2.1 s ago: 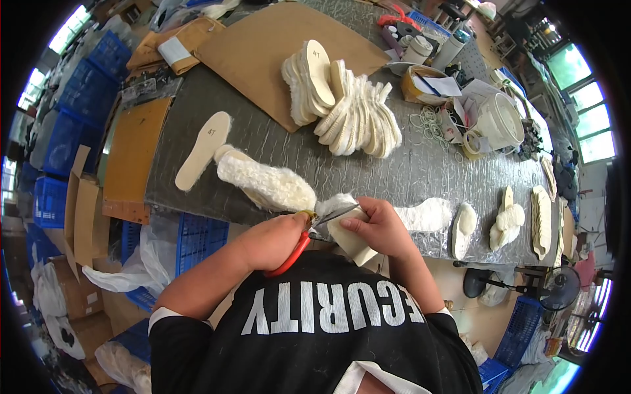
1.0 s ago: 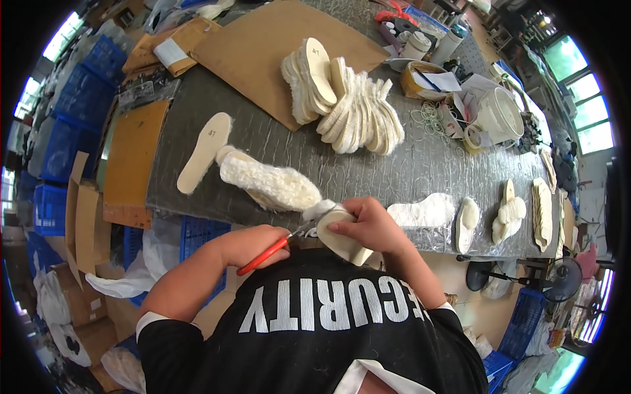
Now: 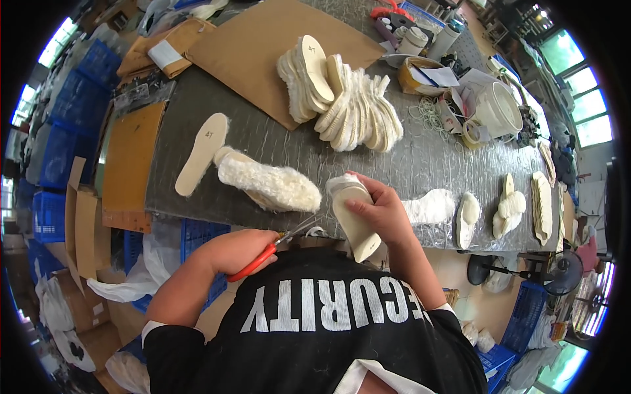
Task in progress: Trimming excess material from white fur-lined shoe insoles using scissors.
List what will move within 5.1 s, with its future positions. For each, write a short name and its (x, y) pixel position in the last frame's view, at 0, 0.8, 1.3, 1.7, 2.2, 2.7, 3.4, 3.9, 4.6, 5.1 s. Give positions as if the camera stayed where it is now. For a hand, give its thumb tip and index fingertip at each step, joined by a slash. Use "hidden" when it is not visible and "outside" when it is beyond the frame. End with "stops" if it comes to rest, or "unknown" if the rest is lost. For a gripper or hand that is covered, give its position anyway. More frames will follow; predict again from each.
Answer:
scissors with red and yellow handles: (279, 242) (301, 230) (292, 232) (285, 241) (287, 238) (291, 238) (289, 249) (278, 254) stops
white fur-lined insole: (354, 217) (343, 232) (340, 233) (337, 236) (343, 232) (340, 239) (339, 249) (336, 247) (334, 250) (332, 253)
left hand: (271, 260)/(272, 246) (292, 245)/(290, 233) (284, 244)/(277, 238) (282, 254)/(271, 249) (277, 249)/(272, 243) (277, 249)/(277, 247) (275, 257)/(276, 256) (272, 268)/(259, 262) (268, 264)/(259, 258) (272, 262)/(261, 255)
right hand: (347, 202)/(345, 181) (328, 232)/(337, 175) (326, 234)/(341, 176) (333, 233)/(334, 226) (335, 223)/(337, 221) (331, 232)/(334, 229) (330, 247)/(333, 241) (334, 245)/(339, 237) (329, 251)/(340, 243) (327, 258)/(342, 248)

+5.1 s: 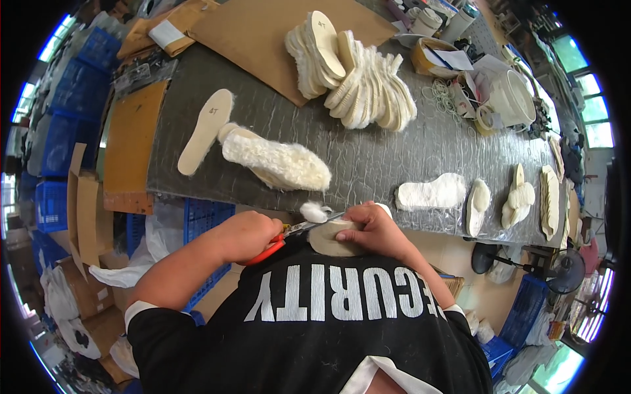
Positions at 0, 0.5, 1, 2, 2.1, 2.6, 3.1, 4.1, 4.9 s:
scissors with red and yellow handles: (286, 232) (320, 219) (339, 222) (310, 222) (307, 222) (305, 220) (354, 150) (383, 149) (383, 149)
white fur-lined insole: (341, 234) (378, 228) (383, 241) (358, 252) (357, 252) (353, 250) (386, 231) (409, 231) (410, 232)
left hand: (278, 243)/(267, 236) (307, 241)/(298, 227) (316, 227)/(308, 224) (290, 230)/(284, 224) (288, 233)/(281, 224) (291, 230)/(281, 221) (346, 165)/(331, 152) (393, 224)/(401, 211) (396, 230)/(394, 222)
right hand: (336, 240)/(352, 230) (378, 233)/(384, 223) (378, 247)/(388, 239) (354, 257)/(365, 247) (352, 258)/(363, 248) (349, 258)/(360, 251) (389, 235)/(397, 226) (407, 227)/(406, 222) (398, 228)/(400, 226)

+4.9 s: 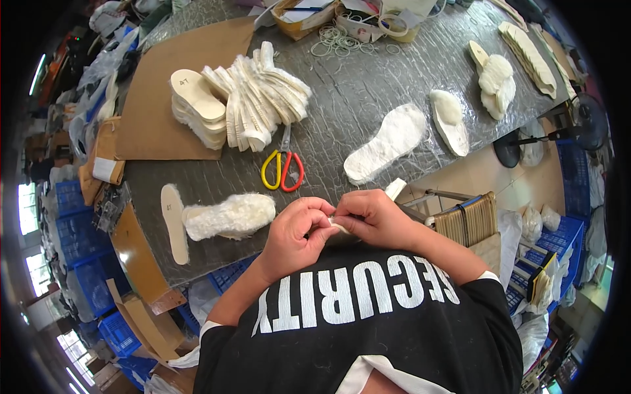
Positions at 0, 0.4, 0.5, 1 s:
left hand: (334, 231)/(323, 228) (326, 225)/(316, 220) (324, 222)/(315, 210) (325, 218)/(318, 220)

